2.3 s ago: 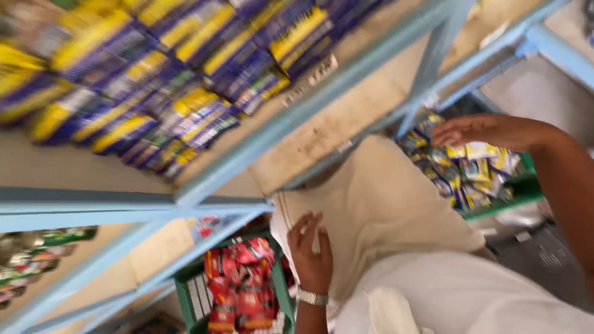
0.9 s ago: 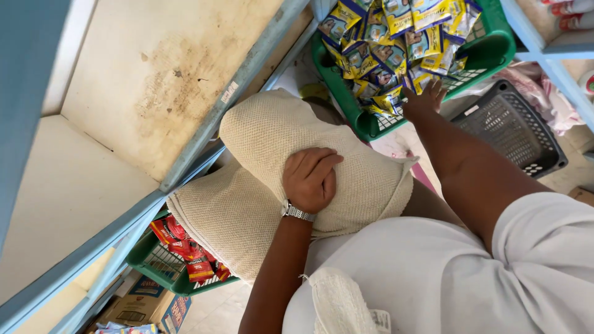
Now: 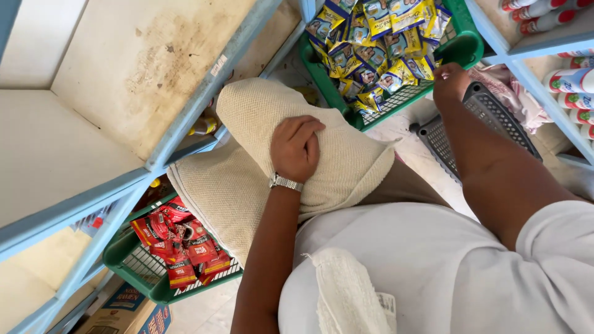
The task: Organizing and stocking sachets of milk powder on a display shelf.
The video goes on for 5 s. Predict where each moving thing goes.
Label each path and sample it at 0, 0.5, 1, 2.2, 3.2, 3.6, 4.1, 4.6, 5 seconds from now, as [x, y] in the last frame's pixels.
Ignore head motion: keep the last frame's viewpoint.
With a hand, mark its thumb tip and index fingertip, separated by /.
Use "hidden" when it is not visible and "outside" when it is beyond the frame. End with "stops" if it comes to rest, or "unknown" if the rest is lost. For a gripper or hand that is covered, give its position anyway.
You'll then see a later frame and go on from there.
yellow and blue Birch Tree twin sachet: [423, 68] [407, 45] [321, 142] [322, 208] [308, 193] [277, 178] hidden hidden hidden
left hand: [311, 131]/[320, 127] [312, 123]/[310, 101] [311, 198]/[274, 145] [300, 209]/[293, 199] [307, 185]/[307, 168] [293, 209]/[253, 176] outside unknown
right hand: [439, 75]/[439, 71] [432, 48]/[428, 34] [371, 97]/[363, 78] [329, 190]/[317, 182] [324, 187]/[311, 140] [323, 178]/[305, 147] unknown

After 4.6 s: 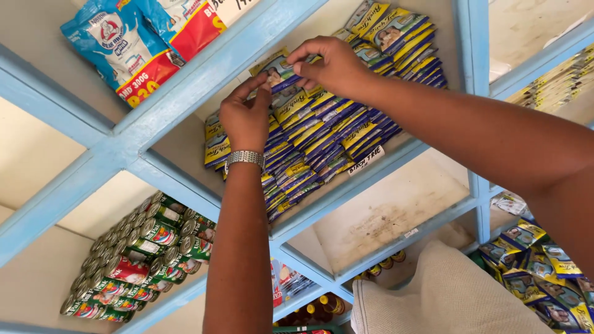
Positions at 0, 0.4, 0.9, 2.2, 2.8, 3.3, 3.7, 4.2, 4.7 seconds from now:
yellow and blue Birch Tree twin sachet: [278, 72] [275, 87] [271, 87] [269, 81] [269, 81] hidden hidden hidden hidden
left hand: [266, 84]/[263, 75] [265, 94]/[262, 84] [265, 104]/[264, 96] [253, 131]/[247, 108] [452, 273]/[462, 252] [495, 316]/[504, 304] [483, 321]/[490, 309] [483, 321]/[488, 314] [480, 323]/[486, 319]
right hand: [294, 68]/[289, 63] [289, 84]/[286, 78] [290, 85]/[283, 81] [286, 93]/[268, 83] [515, 225]/[508, 213] [564, 314]/[558, 301] outside outside outside

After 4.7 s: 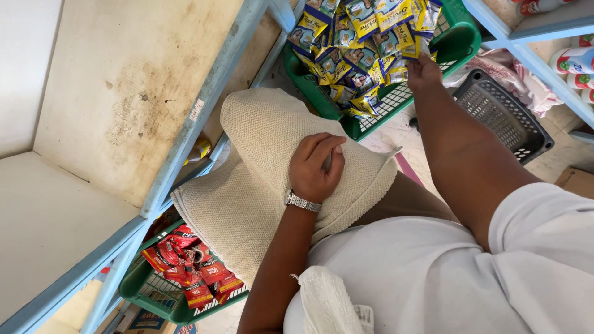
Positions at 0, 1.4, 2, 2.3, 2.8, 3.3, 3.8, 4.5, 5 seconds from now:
yellow and blue Birch Tree twin sachet: [417, 48] [311, 121] [306, 131] [300, 140] [321, 119] [332, 104] [306, 136] [303, 136] [312, 143]
left hand: [337, 146]/[341, 139] [257, 140]/[269, 131] [243, 157]/[262, 146] [233, 169]/[252, 151] [264, 156]/[274, 131] [302, 148]/[310, 129] [290, 149]/[312, 121] [279, 156]/[284, 122] [269, 164]/[285, 134]
right hand: [421, 51]/[418, 49] [383, 50]/[360, 25] [358, 66]/[369, 71] [354, 66]/[365, 71] [365, 26]/[374, 43] [369, 23]/[380, 31] [303, 176]/[307, 159] [331, 103]/[314, 89] [319, 114]/[323, 108]

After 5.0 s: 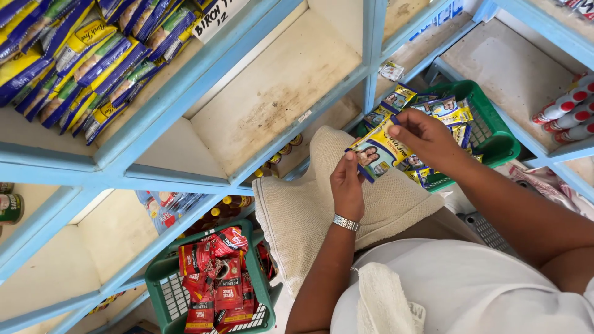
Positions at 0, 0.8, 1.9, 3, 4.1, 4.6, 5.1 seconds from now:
yellow and blue Birch Tree twin sachet: [381, 150] [379, 163] [272, 61] outside outside hidden hidden
left hand: [349, 154]/[362, 144] [366, 166]/[361, 160] [252, 87]/[230, 79] outside outside [322, 189]/[338, 172] [376, 190]/[385, 177]
right hand: [392, 130]/[393, 132] [387, 154]/[384, 125] [318, 70]/[304, 27] outside outside [376, 89]/[367, 81] [450, 144]/[448, 136]

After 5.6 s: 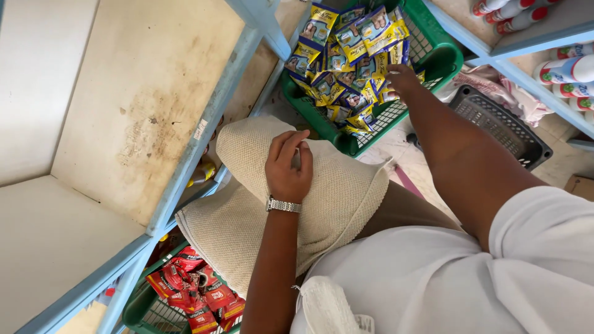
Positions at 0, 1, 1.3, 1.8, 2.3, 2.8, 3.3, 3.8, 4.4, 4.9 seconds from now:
yellow and blue Birch Tree twin sachet: hidden hidden hidden hidden hidden [363, 109] [369, 98] [330, 126] [286, 145] [300, 153]
left hand: [304, 144]/[306, 133] [297, 144]/[300, 133] [297, 142]/[301, 133] [300, 143]/[303, 133] [302, 144]/[305, 133] [304, 143]/[308, 134] [299, 148]/[303, 141] [320, 152]/[300, 126] [254, 188]/[255, 181] [255, 192]/[262, 170]
right hand: [384, 76]/[386, 68] [360, 106]/[360, 102] [366, 89]/[368, 85] [354, 110]/[364, 90] [359, 115]/[367, 90] [358, 116]/[371, 102] [372, 107]/[378, 92] [354, 129]/[336, 99] [323, 105]/[315, 92] [338, 109]/[337, 103]

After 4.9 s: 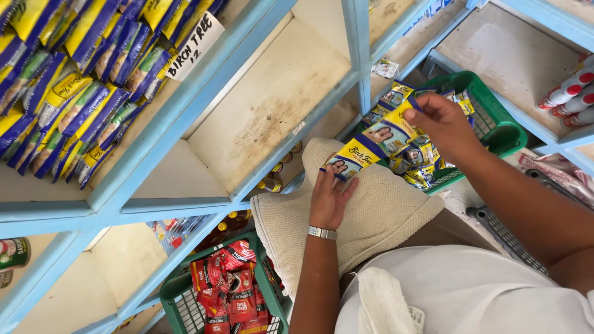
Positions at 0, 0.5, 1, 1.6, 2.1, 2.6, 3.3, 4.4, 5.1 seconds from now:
yellow and blue Birch Tree twin sachet: [371, 145] [356, 189] [365, 181] [390, 158] [393, 158] [391, 162] [397, 164] [260, 91] outside
left hand: [327, 168]/[335, 157] [319, 160]/[332, 145] [352, 170]/[366, 150] [389, 181]/[378, 158] [381, 181]/[372, 157] [375, 186]/[346, 154] [375, 189]/[360, 187] [283, 124]/[227, 86] outside
right hand: [409, 115]/[409, 112] [389, 228]/[375, 225] [370, 201]/[362, 185] [388, 160]/[392, 144] [406, 135]/[402, 138] [409, 143]/[404, 138] [409, 140]/[405, 136] [314, 71]/[289, 55] outside

